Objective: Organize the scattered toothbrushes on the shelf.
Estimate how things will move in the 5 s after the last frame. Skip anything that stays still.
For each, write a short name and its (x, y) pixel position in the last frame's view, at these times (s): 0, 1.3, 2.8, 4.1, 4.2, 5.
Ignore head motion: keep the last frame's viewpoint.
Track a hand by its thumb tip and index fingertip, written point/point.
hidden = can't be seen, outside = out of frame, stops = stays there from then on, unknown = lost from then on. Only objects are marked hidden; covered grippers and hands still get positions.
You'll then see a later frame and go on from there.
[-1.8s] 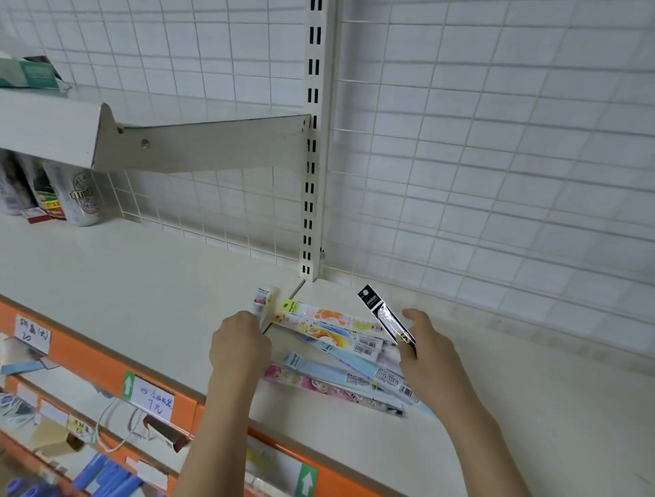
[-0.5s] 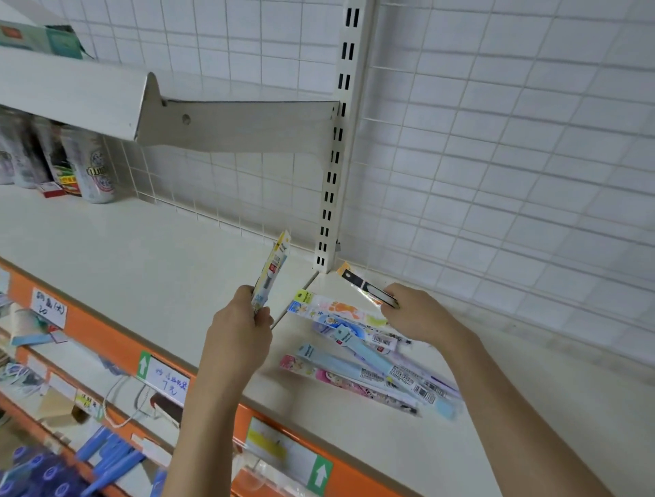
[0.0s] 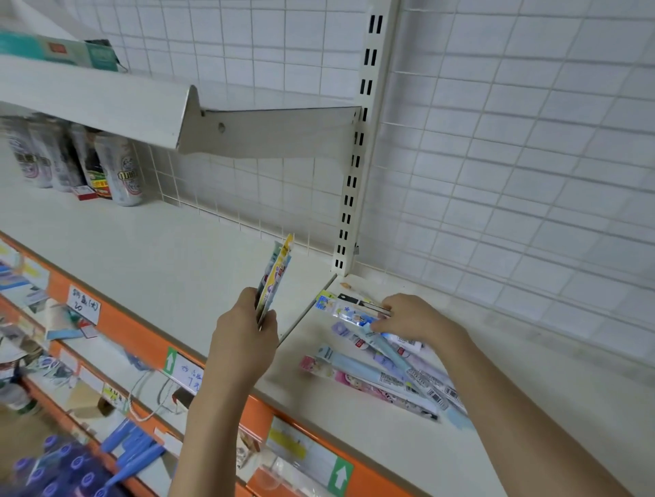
bunch of packaged toothbrushes: (270, 289) (382, 303) (303, 325) (393, 361) (398, 363) (442, 357)
bunch of packaged toothbrushes: (363, 307) (552, 363) (455, 354) (650, 394) outside outside
left hand: (265, 309)/(263, 312) (373, 316)/(370, 321) (300, 349)/(286, 359) (420, 354)/(358, 336) (434, 358)/(362, 333) (438, 376)/(436, 383)
right hand: (369, 327)/(386, 328) (535, 353)/(520, 348) (440, 376)/(470, 384) (632, 416)/outside outside outside

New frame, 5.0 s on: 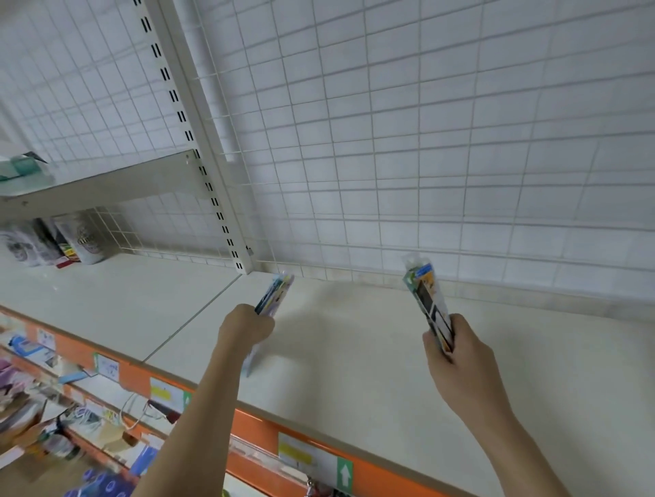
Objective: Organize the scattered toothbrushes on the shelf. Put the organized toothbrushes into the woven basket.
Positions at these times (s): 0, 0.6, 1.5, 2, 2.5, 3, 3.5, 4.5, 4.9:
bunch of packaged toothbrushes: (265, 310) (392, 326) (481, 337) outside outside outside outside outside outside
bunch of packaged toothbrushes: (434, 310) (552, 356) outside outside hidden outside hidden hidden hidden
left hand: (264, 324)/(260, 329) (412, 343)/(403, 355) (507, 357)/(498, 379) outside outside outside unknown
right hand: (426, 332)/(437, 339) (504, 360)/(514, 366) outside outside unknown

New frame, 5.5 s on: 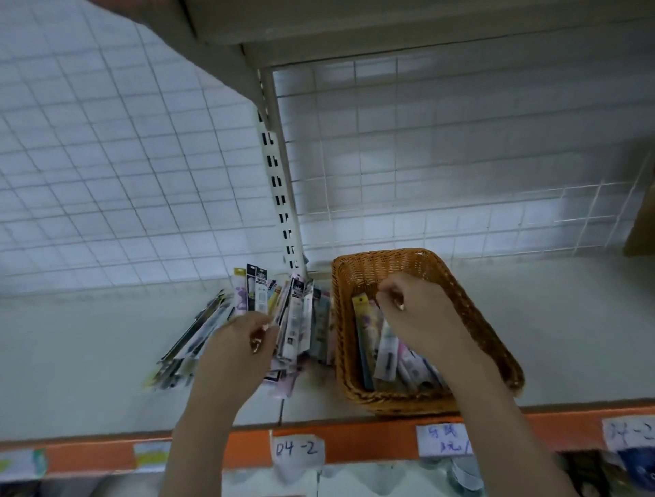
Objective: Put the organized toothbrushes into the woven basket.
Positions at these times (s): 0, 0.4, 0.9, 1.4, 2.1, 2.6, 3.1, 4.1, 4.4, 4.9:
bunch of packaged toothbrushes: (251, 302) (251, 302) (249, 298) (242, 304) (216, 288) (186, 289) (195, 291) (272, 277) (276, 284) (299, 275)
bunch of packaged toothbrushes: (293, 323) (293, 323) (297, 319) (296, 316) (287, 311) (290, 307) (289, 296) (426, 284) (416, 313) (427, 335)
left hand: (275, 323)/(276, 323) (154, 319)/(147, 317) (272, 294)/(233, 317) (246, 317)/(225, 311) (223, 303)/(211, 286) (192, 306)/(185, 293) (197, 309)/(186, 296) (282, 297)/(264, 291) (288, 307)/(273, 300) (322, 303)/(302, 291)
right hand: (380, 288)/(375, 288) (281, 287)/(285, 289) (294, 306)/(304, 297) (271, 299)/(303, 299) (243, 308)/(299, 287) (264, 321)/(297, 306) (284, 302)/(295, 286) (422, 289)/(424, 276) (413, 318)/(420, 274) (456, 293)/(448, 288)

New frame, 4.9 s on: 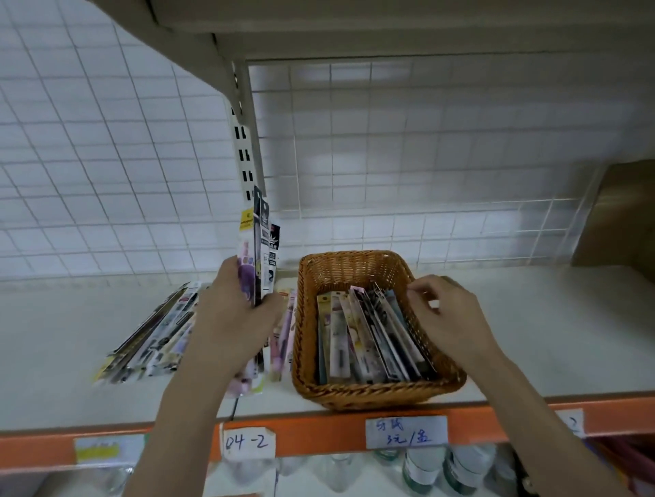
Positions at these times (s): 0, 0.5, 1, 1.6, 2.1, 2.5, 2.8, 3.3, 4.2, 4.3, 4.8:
bunch of packaged toothbrushes: (258, 268) (334, 299) (334, 321) (329, 329) stops
bunch of packaged toothbrushes: hidden hidden hidden hidden (245, 314) (245, 314) (246, 317) (246, 310) (255, 311) (257, 312) (268, 326)
left hand: (278, 297)/(260, 284) (359, 291)/(308, 235) (361, 338)/(347, 313) (276, 328)/(287, 330) (98, 341)/(107, 340) (80, 335)/(89, 334) (114, 315)/(125, 316) (141, 307)/(151, 305) (137, 315)/(150, 313) stops
right hand: (412, 293)/(405, 288) (450, 332)/(450, 319) (452, 332)/(452, 321) (390, 291)/(385, 283) (227, 314)/(229, 307) (236, 310)/(271, 296) (238, 309)/(273, 298) (233, 306)/(264, 296) (253, 312)/(276, 298) (257, 313)/(279, 296) (260, 327)/(288, 292)

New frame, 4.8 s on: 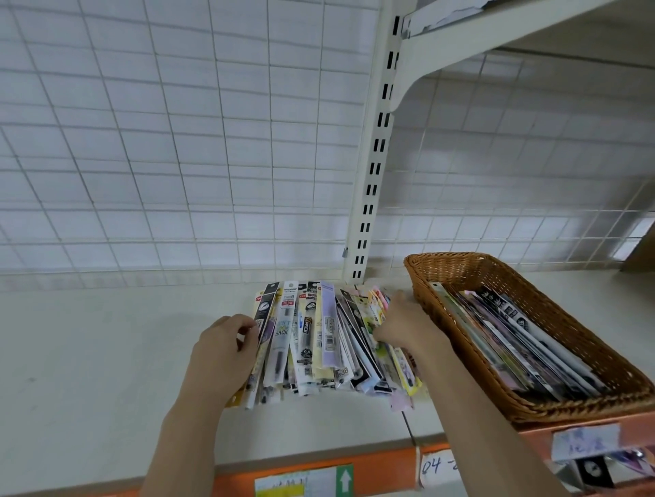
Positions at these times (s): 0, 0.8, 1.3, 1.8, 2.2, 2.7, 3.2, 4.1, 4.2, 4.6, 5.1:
bunch of packaged toothbrushes: (262, 341) (272, 337) (269, 341) (279, 338) (270, 337) (247, 324) (306, 261) (468, 295) (477, 296) (490, 318) (492, 334)
bunch of packaged toothbrushes: (389, 333) (400, 330) (388, 330) (384, 321) (384, 319) (389, 302) (463, 255) (523, 336) (532, 338) (547, 340) (547, 340)
left hand: (252, 325)/(258, 324) (289, 332)/(259, 324) (275, 341)/(261, 341) (293, 330)/(265, 321) (285, 333)/(261, 321) (259, 320)/(247, 312) (312, 260)/(299, 224) (471, 296)/(469, 262) (483, 293)/(476, 263) (498, 319)/(471, 278) (500, 320)/(486, 275)
right hand: (379, 334)/(395, 295) (399, 322)/(402, 293) (385, 338)/(388, 303) (380, 326)/(389, 286) (380, 322)/(388, 276) (378, 294)/(390, 250) (447, 242)/(464, 201) (498, 311)/(499, 279) (525, 295)/(518, 276) (578, 331)/(566, 317) (565, 330)/(554, 325)

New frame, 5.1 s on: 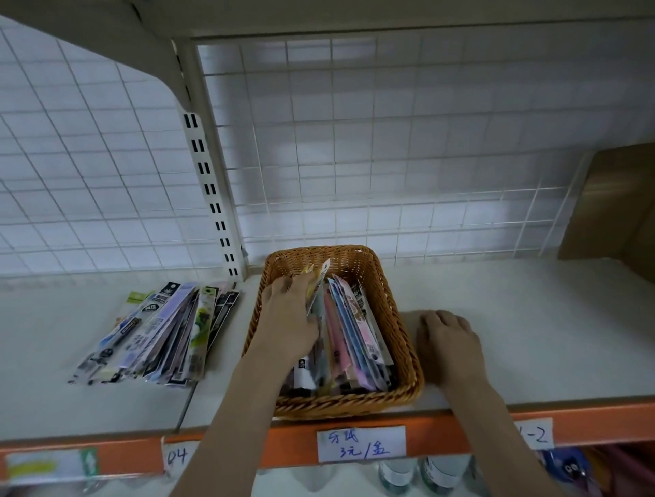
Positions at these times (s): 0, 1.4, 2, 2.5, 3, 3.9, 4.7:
bunch of packaged toothbrushes: (309, 328) (293, 325) stops
bunch of packaged toothbrushes: (194, 333) (194, 333) (177, 329) (189, 322) (175, 331) (225, 297) (221, 266)
bunch of packaged toothbrushes: (138, 333) (138, 333) (138, 333) (138, 333) (138, 333) (157, 329) (152, 318)
left hand: (312, 314)/(311, 267) (2, 351)/(11, 347) (33, 323)/(44, 318) (48, 327)/(58, 323) (52, 333)/(64, 327) (168, 336)/(136, 299) (133, 329)/(119, 311)
right hand: (424, 324)/(425, 320) (158, 309)/(193, 287) (155, 329)/(168, 347) (160, 317)/(196, 316) (154, 321)/(169, 334) (208, 287)/(226, 285) (206, 257)/(223, 252)

